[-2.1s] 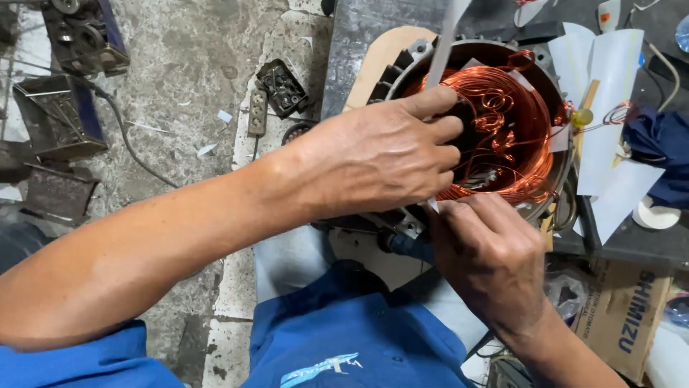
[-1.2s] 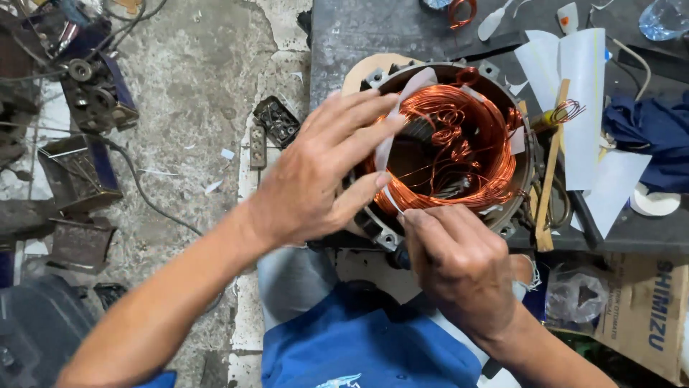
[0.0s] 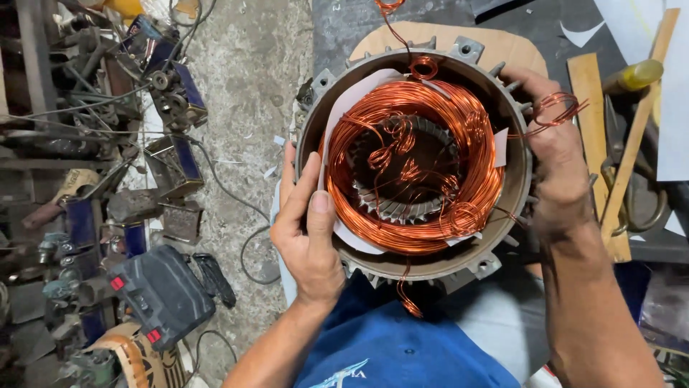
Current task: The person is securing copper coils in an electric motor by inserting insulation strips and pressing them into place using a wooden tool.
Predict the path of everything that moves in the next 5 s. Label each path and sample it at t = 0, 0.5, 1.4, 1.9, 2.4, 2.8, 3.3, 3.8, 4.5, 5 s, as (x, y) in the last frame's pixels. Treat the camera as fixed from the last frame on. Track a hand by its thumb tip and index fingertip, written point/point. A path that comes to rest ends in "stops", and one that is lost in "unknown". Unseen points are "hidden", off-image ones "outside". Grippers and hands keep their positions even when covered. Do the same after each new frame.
motor stator housing with copper coils: (412, 167) (419, 164) (416, 161) (407, 178) (401, 184) stops
long white insulation paper strip: (328, 135) (346, 108) (398, 83) (397, 94) (422, 91) (442, 101) (446, 96) (465, 97) (489, 113) (474, 97)
left hand: (322, 195)/(312, 158) (323, 164)/(326, 134) (347, 97)/(338, 120) (352, 108)/(348, 117) (401, 93)/(394, 94) (408, 95)/(413, 91) (414, 98)/(424, 92) (459, 101)/(420, 107) (477, 103)/(434, 111) (463, 86)/(452, 99)
right hand: (535, 133)/(507, 75) (538, 190)/(537, 124) (460, 274)/(515, 233) (673, 194)/(684, 185) (511, 111)/(494, 84) (481, 120)/(494, 118) (487, 95)/(507, 103) (477, 99)/(489, 104) (519, 172)/(498, 149) (487, 154)/(500, 140)

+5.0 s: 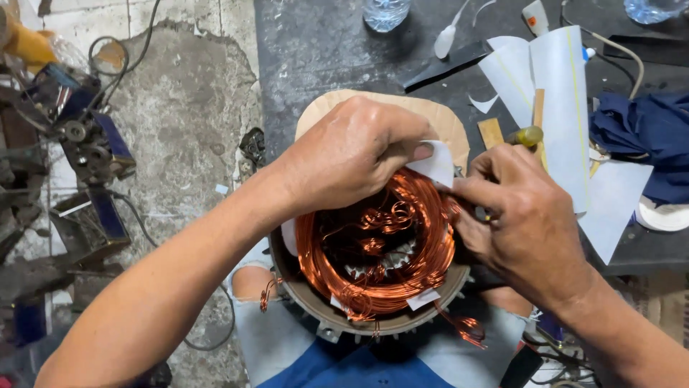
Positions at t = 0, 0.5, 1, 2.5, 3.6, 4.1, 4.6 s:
long white insulation paper strip: (431, 160) (438, 162) (434, 168) (381, 164) (365, 159) (396, 160) (407, 161)
left hand: (421, 151)/(413, 162) (397, 148)/(422, 159) (422, 154)/(422, 161) (317, 155)/(328, 170) (315, 177)/(319, 182) unknown
right hand: (442, 202)/(450, 190) (453, 183)/(470, 187) (454, 180)/(449, 173) (408, 144)/(405, 148) (411, 141)/(404, 155) (427, 158)/(409, 166) (439, 159)/(434, 161)

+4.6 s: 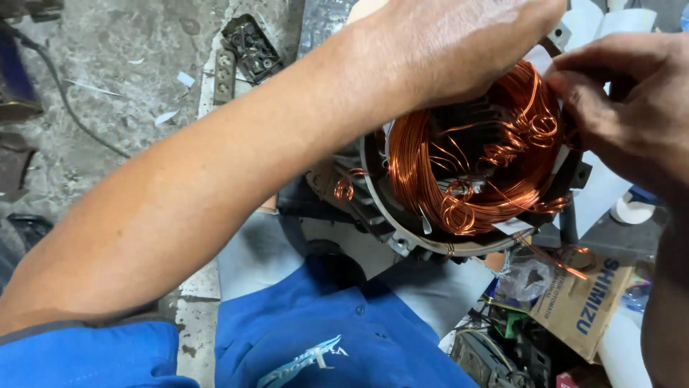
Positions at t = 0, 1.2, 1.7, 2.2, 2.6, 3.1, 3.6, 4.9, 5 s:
motor stator housing with copper coils: (468, 145) (494, 123) (483, 127) (491, 119) (471, 126) (481, 128) (484, 128) (472, 138) (472, 138)
long white insulation paper strip: (538, 59) (515, 34) (515, 34) (515, 34) (515, 34) (515, 34) (515, 34) hidden hidden
left hand: (504, 22)/(506, 28) (403, 115)/(395, 69) (424, 41)/(439, 12) (407, 87)/(410, 64) (350, 102)/(361, 115) (374, 74)/(376, 87) (383, 64)/(382, 85) (385, 91)/(369, 99) (395, 93)/(388, 89)
right hand: (557, 74)/(546, 76) (638, 122)/(587, 59) (574, 202)/(588, 139) (570, 184)/(547, 161) (499, 149)/(485, 139) (445, 126)/(442, 133) (468, 140)/(445, 146) (417, 69)/(426, 82) (389, 47)/(396, 64)

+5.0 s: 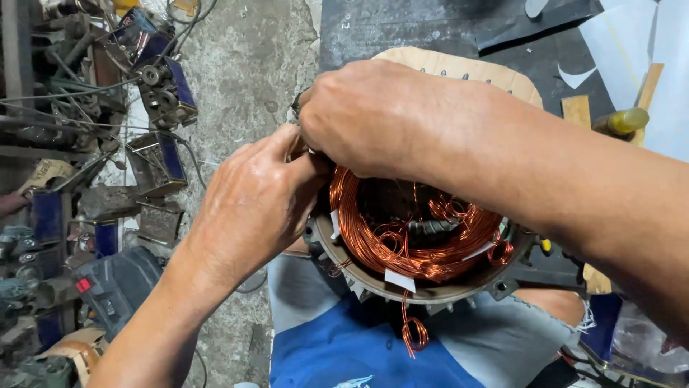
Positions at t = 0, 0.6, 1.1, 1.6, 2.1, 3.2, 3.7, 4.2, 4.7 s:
long white insulation paper strip: hidden hidden hidden hidden (355, 142) (401, 108) (440, 103) (485, 106) (466, 100)
left hand: (322, 177)/(318, 174) (312, 170)/(307, 175) (313, 160)/(301, 154) (307, 138)/(294, 139) (317, 123)/(333, 124) (370, 113)/(356, 126) (361, 130)/(355, 135) (344, 127)/(340, 129) (409, 127)/(405, 133)
right hand: (327, 137)/(342, 145) (329, 149)/(347, 156) (332, 149)/(344, 153) (348, 150)/(342, 154) (373, 141)/(365, 150) (467, 123)/(469, 143) (497, 116)/(494, 152) (513, 124)/(519, 157) (511, 134)/(495, 130)

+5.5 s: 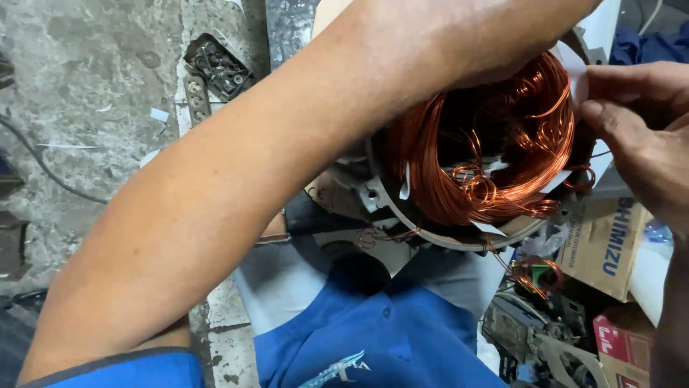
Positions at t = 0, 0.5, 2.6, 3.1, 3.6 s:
motor stator housing with copper coils: (479, 135) (483, 160) hidden (494, 145) (484, 141)
long white insulation paper strip: (571, 65) (589, 92) hidden hidden (563, 33)
right hand: (579, 101)/(577, 73) (584, 128)/(589, 107) unknown

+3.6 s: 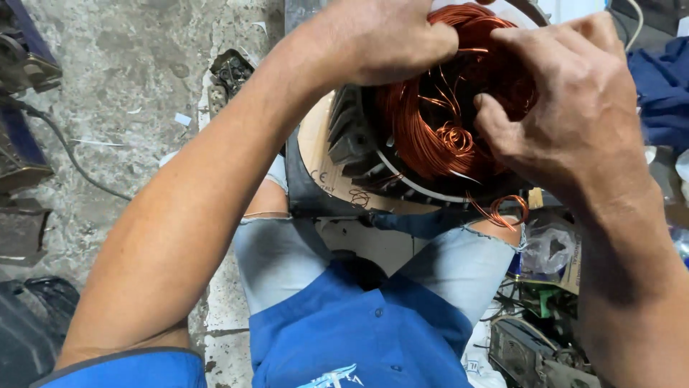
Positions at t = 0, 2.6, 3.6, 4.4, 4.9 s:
motor stator housing with copper coils: (447, 102) (420, 107) (427, 102) (431, 100) (434, 101)
long white insulation paper strip: (506, 11) (515, 23) (510, 17) (503, 12) (493, 12)
left hand: (439, 30)/(439, 34) (459, 33)/outside (452, 50)/(477, 8) (447, 50)/(471, 14) (472, 5)/(460, 22)
right hand: (486, 106)/(489, 38) (513, 125)/(494, 131) (515, 96)/(555, 55) (528, 72)/(531, 38) (520, 17)/(506, 14)

